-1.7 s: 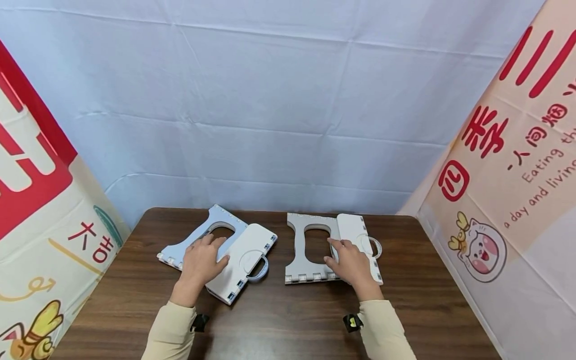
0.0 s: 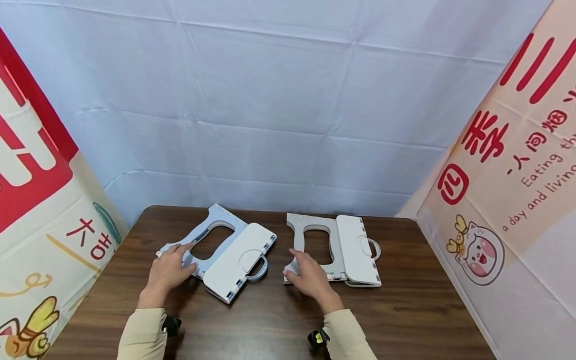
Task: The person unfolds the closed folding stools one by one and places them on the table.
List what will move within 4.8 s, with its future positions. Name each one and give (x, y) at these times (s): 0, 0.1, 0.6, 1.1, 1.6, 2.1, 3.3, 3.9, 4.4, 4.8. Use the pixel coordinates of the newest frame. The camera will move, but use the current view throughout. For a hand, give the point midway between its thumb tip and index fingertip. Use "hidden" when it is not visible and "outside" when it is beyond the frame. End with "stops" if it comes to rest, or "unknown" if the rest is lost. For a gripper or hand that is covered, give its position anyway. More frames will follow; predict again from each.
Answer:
left hand: (201, 253) (200, 254) (196, 255) (191, 254) (187, 252) (182, 252) (181, 251) (187, 259) (189, 261) (191, 264)
right hand: (293, 259) (291, 260) (282, 262) (278, 262) (272, 262) (270, 262) (268, 268) (275, 259) (278, 255) (278, 251)

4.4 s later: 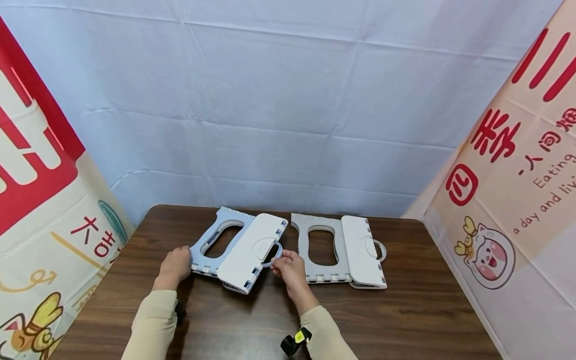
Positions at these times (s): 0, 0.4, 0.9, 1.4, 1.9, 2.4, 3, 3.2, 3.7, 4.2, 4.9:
blue and white folding stool: (232, 247) (233, 246) (235, 247) (236, 245) (238, 244) (241, 242) (244, 239) (244, 238) (244, 237) (246, 235) (247, 233)
left hand: (193, 260) (194, 263) (195, 265) (198, 268) (200, 270) (205, 273) (210, 273) (209, 273) (211, 273) (217, 276) (223, 279)
right hand: (282, 255) (282, 251) (284, 250) (287, 244) (288, 240) (290, 234) (289, 229) (289, 229) (283, 228) (277, 227) (273, 220)

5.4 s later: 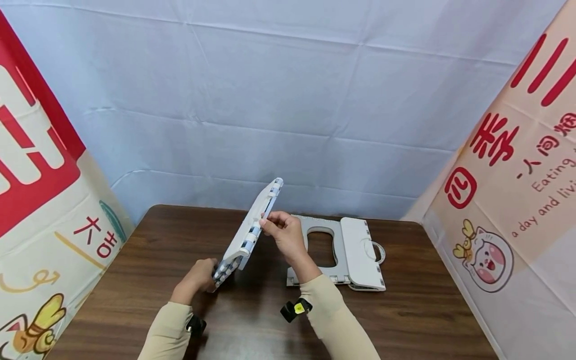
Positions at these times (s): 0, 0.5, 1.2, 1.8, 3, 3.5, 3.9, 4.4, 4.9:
blue and white folding stool: (248, 233) (247, 231) (246, 231) (242, 231) (234, 231) stops
left hand: (223, 280) (226, 282) (232, 286) stops
right hand: (270, 220) (265, 213) (260, 208) (254, 206) (239, 203) stops

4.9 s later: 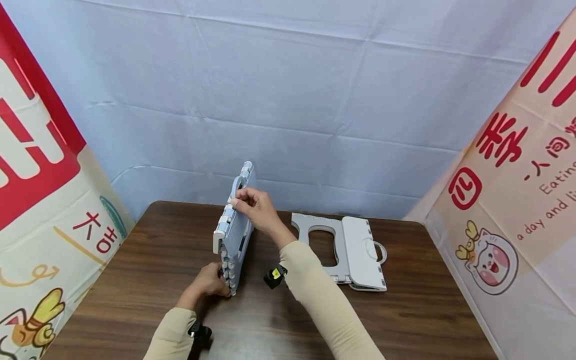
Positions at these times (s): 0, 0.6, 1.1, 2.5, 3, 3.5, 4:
left hand: (233, 287) (235, 279) (234, 271) (235, 261) stops
right hand: (240, 202) (241, 202) (242, 203) (240, 202) (239, 202) (244, 203) (251, 215)

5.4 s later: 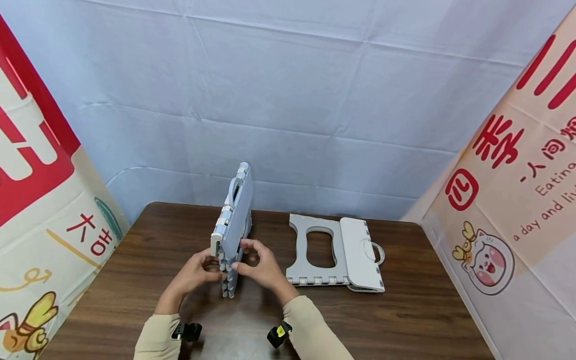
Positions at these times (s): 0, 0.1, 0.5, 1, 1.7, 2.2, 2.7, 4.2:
left hand: (234, 262) (234, 263) (234, 262) (234, 262) (233, 262) (231, 262) (221, 262) (213, 260)

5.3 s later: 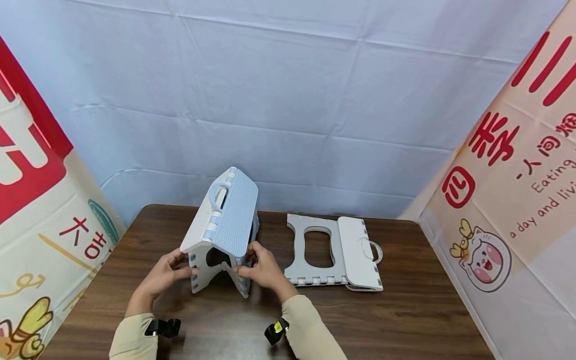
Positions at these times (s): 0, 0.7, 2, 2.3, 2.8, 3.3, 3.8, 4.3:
left hand: (204, 259) (201, 258) (197, 259) (197, 258) (198, 257) (195, 250) (189, 246) (191, 243)
right hand: (246, 261) (247, 261) (249, 259) (249, 258) (248, 256) (254, 251) (255, 244) (250, 238)

